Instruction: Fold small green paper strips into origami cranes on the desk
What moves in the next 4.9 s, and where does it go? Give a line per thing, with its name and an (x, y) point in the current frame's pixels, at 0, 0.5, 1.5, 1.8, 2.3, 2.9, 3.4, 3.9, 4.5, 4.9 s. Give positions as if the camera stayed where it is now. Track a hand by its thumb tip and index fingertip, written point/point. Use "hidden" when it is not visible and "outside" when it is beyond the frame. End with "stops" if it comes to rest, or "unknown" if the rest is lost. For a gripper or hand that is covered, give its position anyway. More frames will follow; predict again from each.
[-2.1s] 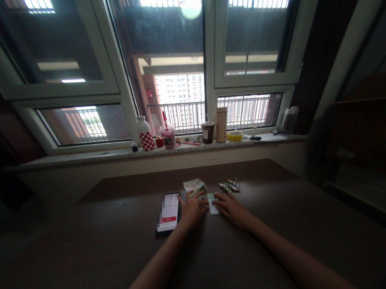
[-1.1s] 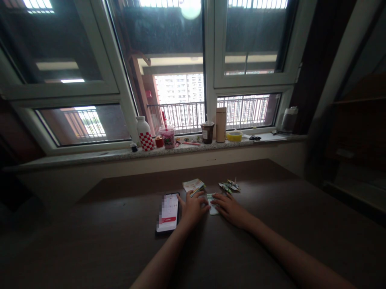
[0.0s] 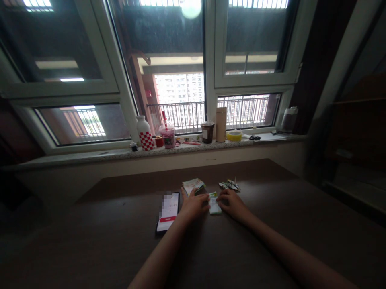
right hand: (219, 204)/(216, 201) (221, 213)/(216, 201) (219, 200)/(215, 197) (219, 199)/(215, 193) (219, 198)/(217, 196) (220, 205)/(216, 197) (222, 213)/(218, 200) (221, 202)/(218, 203) (220, 198)/(216, 193) (220, 198)/(216, 195)

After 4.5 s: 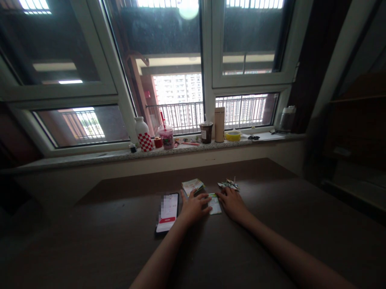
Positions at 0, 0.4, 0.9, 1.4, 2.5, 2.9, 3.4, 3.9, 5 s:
left hand: (212, 208)/(213, 199) (212, 209)/(213, 199) (212, 208)/(213, 199) (212, 209)/(213, 199) (212, 209)/(213, 198) (211, 208)/(208, 187) (214, 211)/(211, 202) stops
right hand: (220, 198)/(215, 193) (219, 199)/(215, 195) (219, 203)/(215, 196) (222, 214)/(217, 199) (219, 199)/(215, 193) (222, 202)/(212, 197) (224, 206)/(219, 204) (223, 206)/(219, 206) (218, 202)/(215, 201)

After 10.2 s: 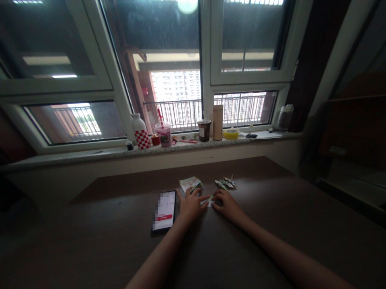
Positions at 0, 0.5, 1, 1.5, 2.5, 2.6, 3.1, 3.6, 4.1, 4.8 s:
right hand: (213, 204)/(212, 202) (212, 204)/(211, 203) (215, 201)/(210, 201) (217, 203)/(213, 203) (222, 196)/(219, 194) (221, 197)/(218, 195) (218, 197)/(219, 198) (215, 201)/(218, 197) (217, 200)/(217, 198) (220, 199)/(218, 198)

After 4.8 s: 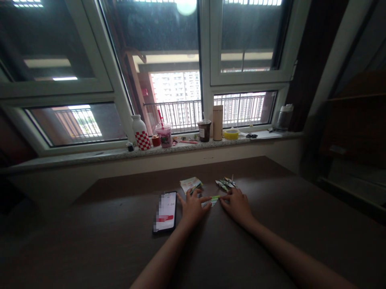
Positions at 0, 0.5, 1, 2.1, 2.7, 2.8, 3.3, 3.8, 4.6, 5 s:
right hand: (221, 200)/(219, 198) (223, 197)/(221, 196) (220, 195)/(222, 196) (219, 201)/(217, 201) (223, 198)/(220, 196) (223, 198)/(221, 196) (220, 200)/(216, 199) (220, 199)/(217, 199) (218, 204)/(213, 203) (217, 203)/(212, 200)

